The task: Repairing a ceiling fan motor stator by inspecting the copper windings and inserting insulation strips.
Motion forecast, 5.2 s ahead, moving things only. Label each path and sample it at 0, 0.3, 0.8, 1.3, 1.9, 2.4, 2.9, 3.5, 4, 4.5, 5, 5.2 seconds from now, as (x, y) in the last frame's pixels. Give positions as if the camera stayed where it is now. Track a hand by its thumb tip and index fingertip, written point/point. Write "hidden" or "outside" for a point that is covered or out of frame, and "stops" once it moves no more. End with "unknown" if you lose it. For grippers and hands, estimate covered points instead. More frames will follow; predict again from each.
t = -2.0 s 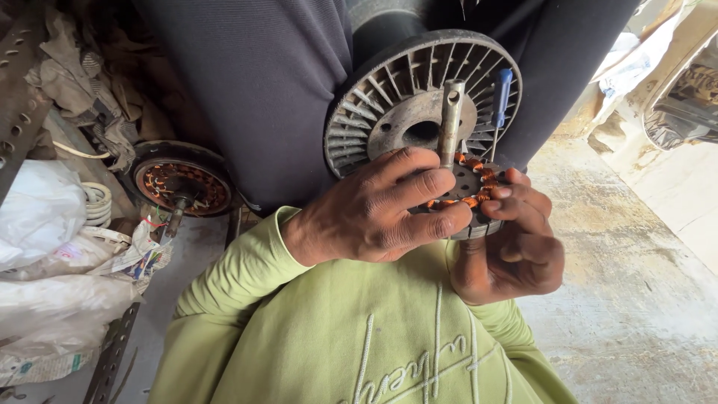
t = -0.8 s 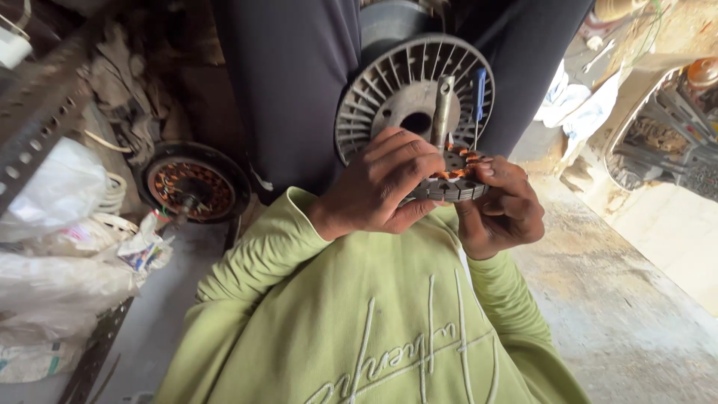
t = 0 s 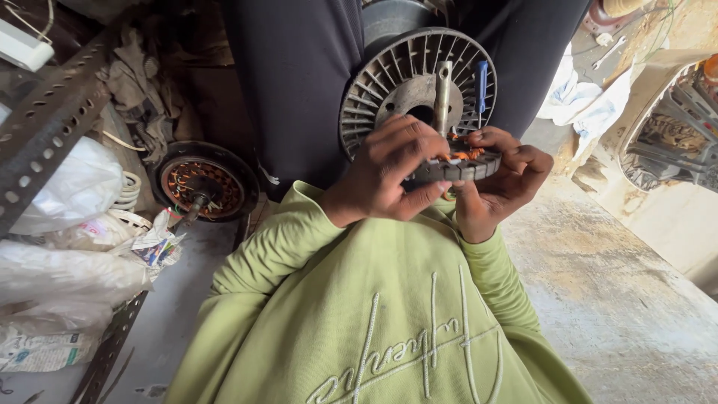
fan stator with copper windings and shaft: (447, 164) (451, 144) (457, 139) (457, 139) (457, 139) (457, 139) (458, 150) (457, 143) (457, 139) (455, 144) (442, 141) (441, 139)
orange-handled scissors: (460, 184) (460, 184) (467, 173) (472, 174) (466, 186) stops
small white insulation strip: hidden hidden hidden hidden (434, 202) (458, 195) (465, 168) hidden hidden hidden hidden hidden
left hand: (449, 186)/(444, 150) (441, 163)/(433, 130) (393, 175)/(388, 168) (389, 166)/(397, 152) (420, 202)/(423, 198) (458, 208)/(443, 199) (449, 166)/(449, 140) (451, 163)/(449, 140) (448, 161)/(457, 120) (456, 162)/(449, 136) (453, 183)/(442, 148) (448, 172)/(444, 151)
right hand: (459, 169)/(514, 153) (467, 158)/(536, 119) (464, 196)/(476, 182) (466, 200)/(485, 177) (434, 212)/(442, 199) (460, 202)/(482, 207) (488, 170)/(479, 167) (483, 161)/(479, 153) (471, 155)/(476, 148) (473, 147)/(484, 148) (467, 176)/(490, 163) (470, 171)/(492, 166)

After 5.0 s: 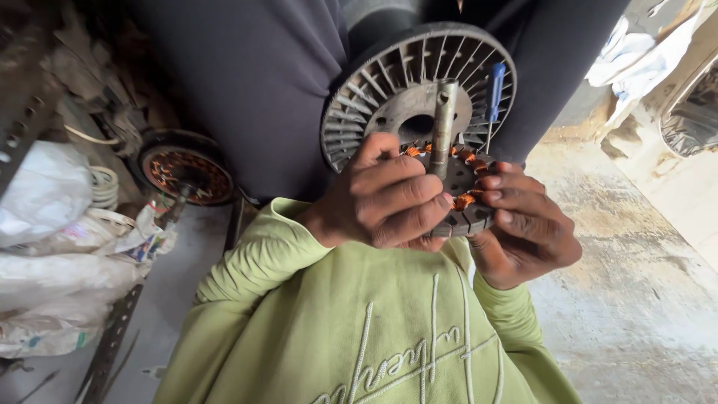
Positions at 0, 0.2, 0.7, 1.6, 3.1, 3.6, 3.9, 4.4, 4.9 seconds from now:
fan stator with copper windings and shaft: (443, 189) (443, 182) (447, 175) (447, 206) (467, 184) stops
orange-handled scissors: (470, 224) (470, 224) (470, 224) (470, 224) (453, 252) (457, 241) (495, 213) (480, 199) (467, 198)
small white insulation strip: hidden hidden hidden hidden (446, 258) (441, 243) (433, 228) (419, 201) (419, 201)
left hand: (451, 244)/(442, 199) (447, 227)/(444, 201) (457, 221)/(450, 197) (435, 224)/(415, 178) (444, 257)/(435, 246) (436, 248)/(427, 234) (393, 171)/(392, 167) (390, 186)/(383, 173) (390, 181)/(389, 178)
right hand: (469, 228)/(497, 213) (473, 219)/(500, 214) (477, 208)/(505, 211) (513, 227)/(531, 226) (452, 272)/(446, 239) (471, 260)/(460, 227) (476, 232)/(481, 211) (472, 219)/(478, 193) (461, 219)/(461, 195)

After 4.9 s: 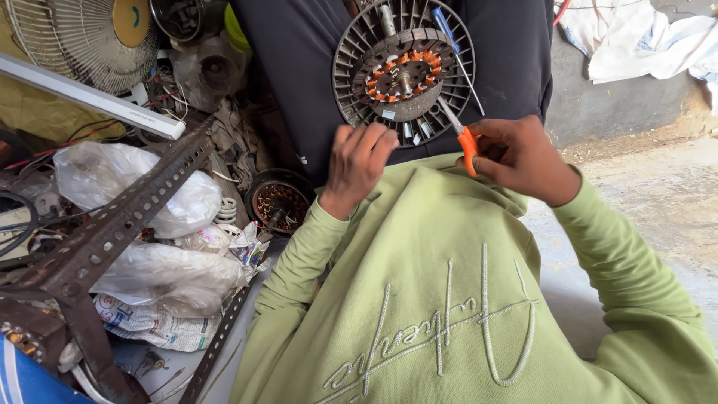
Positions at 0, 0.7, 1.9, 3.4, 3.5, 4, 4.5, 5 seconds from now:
orange-handled scissors: (462, 134) (436, 153) (450, 173) (447, 176) (446, 176) (469, 145) (445, 183) (478, 132)
left hand: (395, 139)/(391, 135) (420, 159)/(417, 152) (414, 148)/(417, 156) (408, 157)/(408, 178) (415, 162)/(415, 183) (409, 165)/(409, 185) (409, 167)/(410, 187) (396, 124)/(388, 121)
right hand: (472, 163)/(462, 139) (431, 163)/(432, 142) (469, 203)/(447, 176) (460, 208)/(447, 182) (460, 203)/(445, 177) (478, 181)/(462, 172) (461, 209)/(445, 188) (478, 173)/(471, 151)

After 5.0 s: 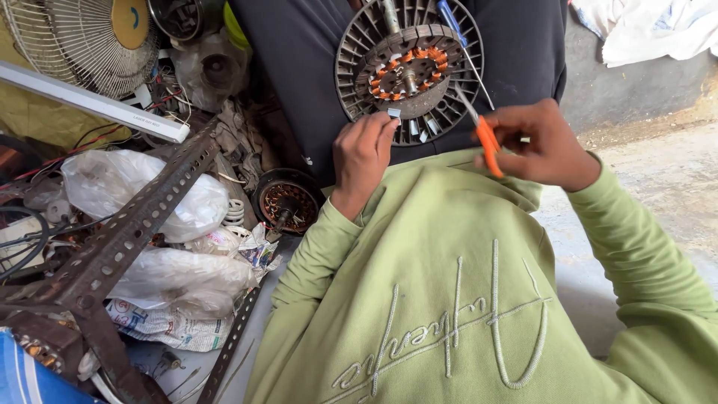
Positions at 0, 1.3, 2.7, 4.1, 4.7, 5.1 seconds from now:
orange-handled scissors: (480, 126) (449, 142) (451, 174) stops
small white insulation strip: hidden (428, 149) (416, 149) (414, 145) stops
left hand: (395, 122)/(387, 118) (423, 152)/(420, 150) (413, 150)/(415, 148) (407, 144)/(410, 142) (412, 144)/(413, 145) (414, 146)/(416, 146)
right hand: (482, 169)/(473, 146) (436, 153)/(443, 127) (460, 207)/(446, 173) (469, 201)/(450, 165) (458, 209)/(442, 178) (469, 209)/(448, 184)

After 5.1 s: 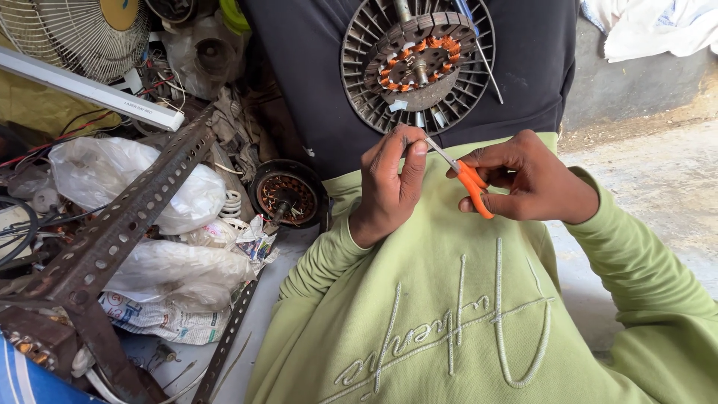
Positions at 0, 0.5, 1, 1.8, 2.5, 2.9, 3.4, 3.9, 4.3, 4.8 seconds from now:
fan stator with copper windings and shaft: (417, 57) (417, 57) (417, 57) (417, 57) (417, 57) (417, 57) (409, 87) (406, 81) stops
orange-handled scissors: (458, 167) (465, 165) (482, 148) (500, 91) (491, 92) stops
small white insulation strip: (425, 137) (424, 135) (415, 143) (410, 155) (405, 164) (430, 122) (431, 92) (422, 89) (416, 88) (433, 88)
left hand: (421, 140)/(422, 140) (421, 139)/(423, 146) (409, 142)/(413, 147) (406, 129)/(396, 125) (406, 171)/(399, 170) (421, 140)/(387, 100) (398, 90)/(397, 64) (393, 82)/(393, 61) (390, 86)/(379, 71) (393, 82)/(382, 67)
right hand: (473, 206)/(453, 179) (479, 199)/(467, 171) (474, 180)/(466, 166) (501, 122)/(510, 114) (408, 181)/(406, 162) (435, 132)/(458, 119) (446, 85)/(441, 86) (433, 83)/(435, 83) (437, 84)/(427, 78) (462, 90)/(449, 77)

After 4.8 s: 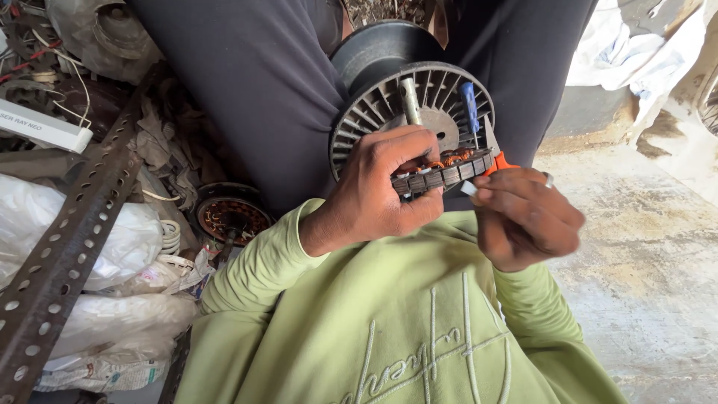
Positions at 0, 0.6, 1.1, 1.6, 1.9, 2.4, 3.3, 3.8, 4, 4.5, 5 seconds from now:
small white insulation strip: (468, 189) (458, 189) (451, 187) hidden hidden hidden hidden hidden hidden hidden hidden
left hand: (433, 187)/(422, 169) (433, 190)/(424, 169) (432, 190)/(425, 168) (430, 189)/(428, 169) (432, 190)/(433, 166) (437, 196)/(432, 171) (437, 193)/(440, 175) (438, 192)/(441, 184) (440, 189)/(437, 187) (435, 198)/(437, 161) (440, 197)/(435, 163)
right hand: (497, 195)/(492, 190) (488, 200)/(482, 187) (463, 188)/(469, 185) (466, 188)/(461, 184) (461, 192)/(454, 182) (450, 186)/(469, 185) (466, 210)/(496, 206) (465, 207)/(497, 206) (460, 201)/(495, 200) (461, 190)/(470, 195) (470, 206)/(470, 193)

